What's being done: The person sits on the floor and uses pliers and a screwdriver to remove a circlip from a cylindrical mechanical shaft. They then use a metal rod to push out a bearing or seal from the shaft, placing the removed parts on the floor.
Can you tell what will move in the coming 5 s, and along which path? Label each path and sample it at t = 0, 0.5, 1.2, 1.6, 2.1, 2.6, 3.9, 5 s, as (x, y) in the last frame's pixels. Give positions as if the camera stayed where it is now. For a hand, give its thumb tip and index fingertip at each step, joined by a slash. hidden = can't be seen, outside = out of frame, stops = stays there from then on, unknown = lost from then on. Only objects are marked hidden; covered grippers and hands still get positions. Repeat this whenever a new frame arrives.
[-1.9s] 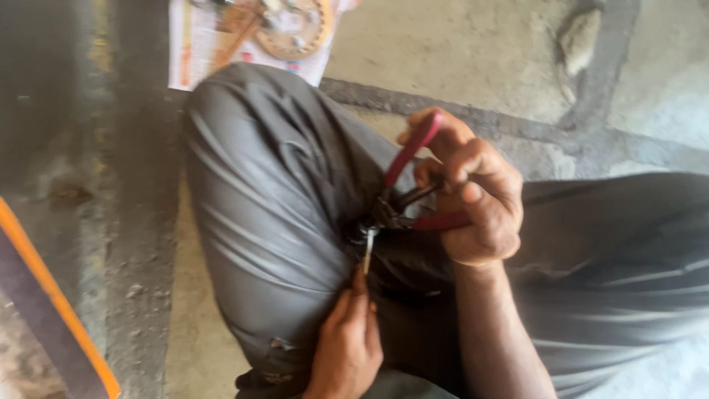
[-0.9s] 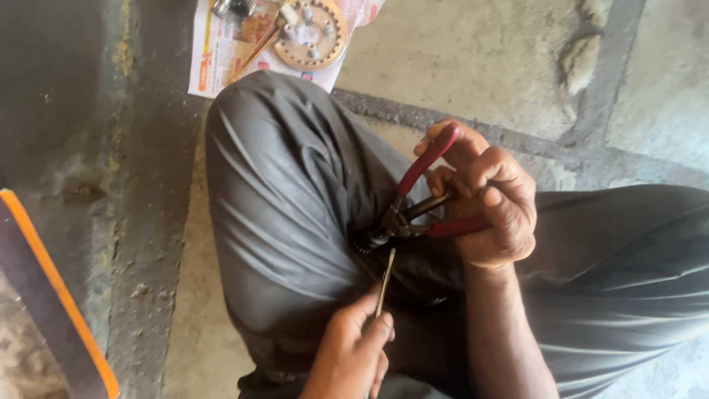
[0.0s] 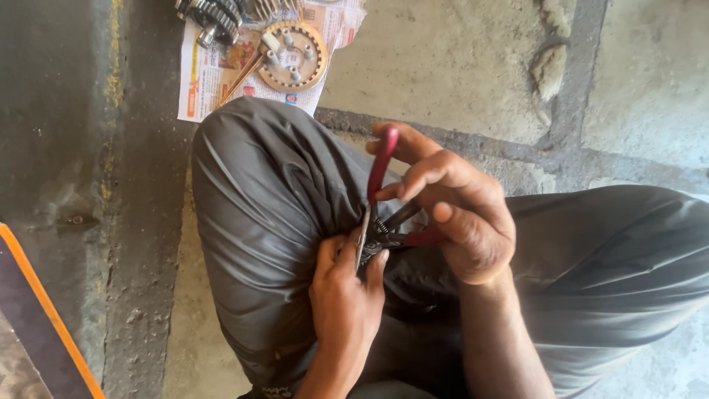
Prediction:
red-handled circlip pliers: (384, 222) (519, 278) (459, 317) stops
green-handled screwdriver: (361, 244) (363, 231) (376, 235) (395, 182) (377, 140) (383, 133) stops
steel shaft with gear: (399, 218) (389, 223) (396, 240) (486, 271) (542, 219) (500, 235) (484, 241) (473, 248)
metal washer ring: hidden hidden hidden (456, 260) (514, 213) (462, 223) (444, 227) hidden
small coil spring: hidden hidden hidden hidden (497, 208) (448, 220) (435, 223) hidden
dark cylindrical metal sleeve: hidden hidden hidden hidden (487, 206) (438, 218) (430, 221) (431, 227)
left hand: (383, 254)/(366, 225) (383, 243)/(363, 231) (384, 249)/(374, 237) (423, 237)/(408, 212) (397, 140)/(389, 130) (477, 254)/(463, 196) (458, 251)/(452, 222) (456, 254)/(451, 230)
right hand: (440, 209)/(401, 190) (607, 236)/(596, 190) (413, 258)/(418, 229) (517, 279)/(520, 264) (577, 219)/(581, 212) (550, 235)/(544, 217) (475, 244)/(466, 209) (469, 245)/(461, 219)

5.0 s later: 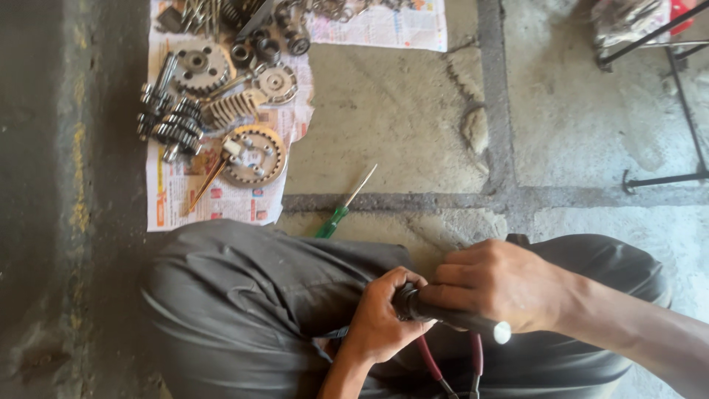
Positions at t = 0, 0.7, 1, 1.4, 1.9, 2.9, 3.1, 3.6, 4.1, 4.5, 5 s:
steel shaft with gear: (449, 315) (443, 321) (440, 306) (437, 298) (430, 299) (441, 296) (441, 296) (431, 279) (440, 279) (439, 275) (443, 283)
small thin circlip: hidden hidden hidden hidden (404, 183) (389, 191) stops
metal washer ring: hidden hidden hidden (411, 296) (407, 296) (410, 296) (409, 298) (495, 259) (382, 214) (374, 227) (374, 227)
dark cylindrical metal sleeve: (405, 301) (402, 302) (401, 299) (398, 296) (394, 295) (397, 293) (398, 293) (398, 288) stops
left hand: (438, 318)/(427, 294) (431, 316)/(422, 294) (428, 313)/(420, 290) (424, 306)/(416, 288) (422, 304)/(412, 289) (423, 302)/(412, 283) (424, 307)/(414, 281) (423, 294)/(414, 279) (421, 291)/(412, 277) (421, 289)/(410, 272) (418, 298)/(410, 272)
right hand: (441, 321)/(427, 296) (438, 318)/(425, 296) (443, 314)/(435, 294) (481, 304)/(467, 279) (406, 193)/(407, 178) (424, 328)/(415, 272) (421, 323)/(413, 277) (492, 278)/(497, 242) (387, 224)/(389, 201) (394, 225)/(392, 203) (417, 310)/(415, 270)

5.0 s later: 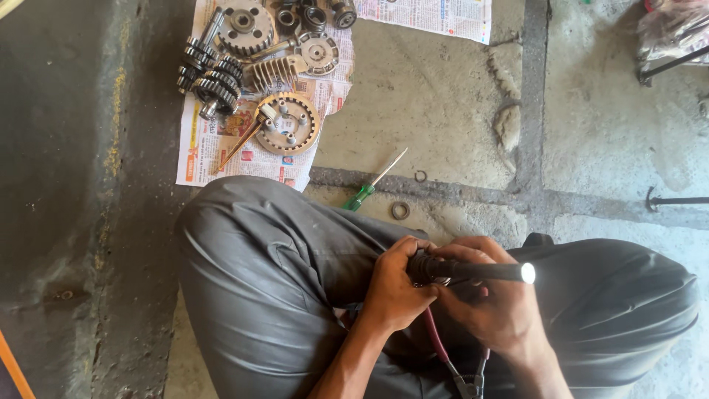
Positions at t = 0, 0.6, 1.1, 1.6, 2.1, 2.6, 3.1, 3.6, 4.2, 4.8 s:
steel shaft with gear: (468, 270) (463, 265) (463, 264) (476, 261) (481, 267) (481, 259) (534, 221) (559, 214) (558, 220) (566, 228)
small coil spring: (443, 269) (479, 196) (422, 211) stops
dark cylindrical metal sleeve: (421, 267) (417, 266) (418, 265) (424, 263) (428, 265) (428, 269) (452, 253) (484, 269) stops
left hand: (441, 282)/(436, 256) (445, 272)/(434, 260) (447, 270)/(434, 257) (445, 279)/(440, 255) (434, 285)/(446, 236) (446, 288)/(446, 227) (458, 287)/(453, 231) (457, 276)/(474, 247) (461, 283)/(469, 248) (462, 288)/(473, 246)
right hand: (440, 292)/(444, 253) (478, 213)/(483, 185) (423, 219)/(427, 198) (453, 277)/(458, 249) (432, 284)/(441, 251) (442, 282)/(444, 249) (535, 226)/(519, 225) (573, 190)/(541, 190) (571, 208)/(541, 205) (600, 209)/(560, 209)

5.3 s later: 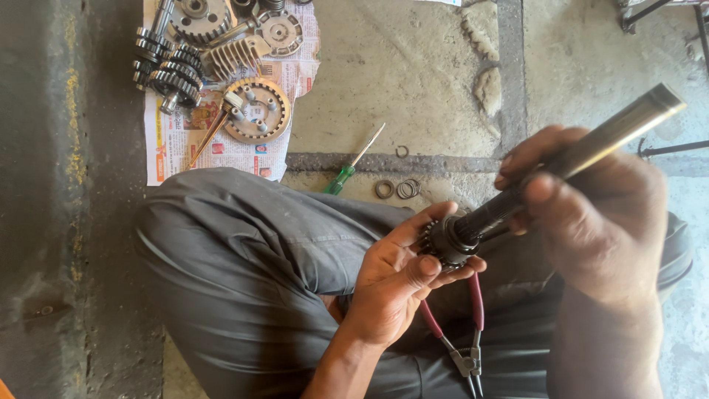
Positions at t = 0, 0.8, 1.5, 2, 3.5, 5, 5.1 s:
red-handled circlip pliers: (461, 344) (461, 344) (461, 344) (461, 344) (461, 344) (461, 344) (433, 318)
steel shaft with gear: (537, 183) (535, 214) (522, 221) (504, 212) (497, 228) (412, 208) (409, 210)
dark cylindrical metal sleeve: (453, 238) (467, 235) (648, 195) (442, 117) (415, 129) stops
left hand: (431, 261)/(452, 209) (426, 262)/(445, 210) (415, 261)/(436, 209) (397, 261)/(420, 203) (409, 257)/(429, 214) (410, 241)/(421, 227) (412, 245)/(421, 228)
right hand: (537, 189)/(514, 168) (474, 268)/(470, 210) (568, 217)/(580, 152) (428, 129)/(432, 113) (656, 179)/(612, 202) (450, 301)/(472, 260) (443, 312)/(461, 262)

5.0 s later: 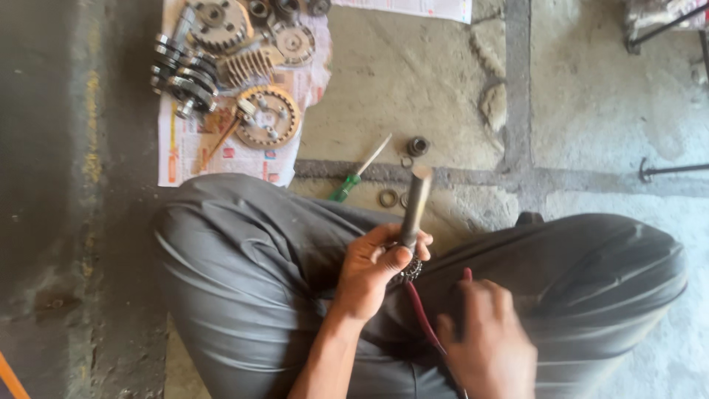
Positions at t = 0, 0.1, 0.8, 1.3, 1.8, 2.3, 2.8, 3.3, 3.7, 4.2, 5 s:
red-handled circlip pliers: (434, 332) (432, 328) (429, 326) (459, 355) (509, 312) (493, 268) (453, 260) (448, 251) (460, 238) (458, 240) (455, 244)
steel shaft with gear: (413, 222) (411, 223) (426, 233) (416, 229) (418, 224) (422, 242) (401, 262) (402, 265) (405, 268) stops
left hand: (410, 253)/(422, 239) (412, 257)/(421, 240) (420, 269)/(428, 246) (410, 259)/(421, 248) (402, 249)/(426, 245) (414, 265)/(425, 254) (398, 288)/(400, 267) (400, 290)/(401, 270) stops
right hand: (448, 312)/(470, 273) (440, 322)/(460, 274) (433, 344)/(427, 325) (479, 350)/(461, 334) (542, 315)/(539, 268) (529, 253)/(543, 201) (475, 244)/(481, 203) (461, 231)/(466, 196) (464, 218)/(458, 203) (456, 213)/(454, 195) (459, 215)/(440, 209)

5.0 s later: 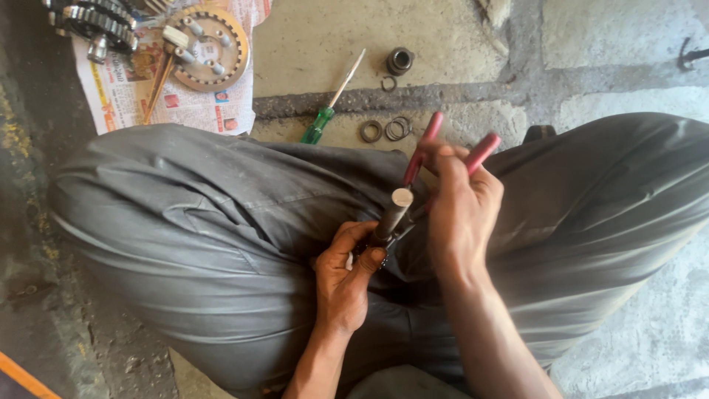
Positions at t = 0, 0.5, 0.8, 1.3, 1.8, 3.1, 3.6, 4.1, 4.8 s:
red-handled circlip pliers: (421, 194) (430, 221) (421, 222) (421, 226) (420, 224) (416, 218) (419, 199) (420, 233) (410, 232)
steel shaft with gear: (387, 226) (385, 249) (372, 245) (370, 244) (373, 246) (377, 248) (378, 253) (378, 250) (381, 242)
left hand: (386, 251)/(386, 226) (385, 267)/(380, 244) (376, 263)/(374, 241) (374, 263)/(374, 241) (377, 263)/(376, 243) stops
right hand: (447, 150)/(424, 145) (460, 203)/(433, 196) (441, 201)/(423, 191) (454, 202)/(437, 198) (440, 203)/(424, 224) (428, 190)/(421, 192) (420, 175)/(417, 203) (436, 224)/(417, 239) (414, 238)/(434, 185)

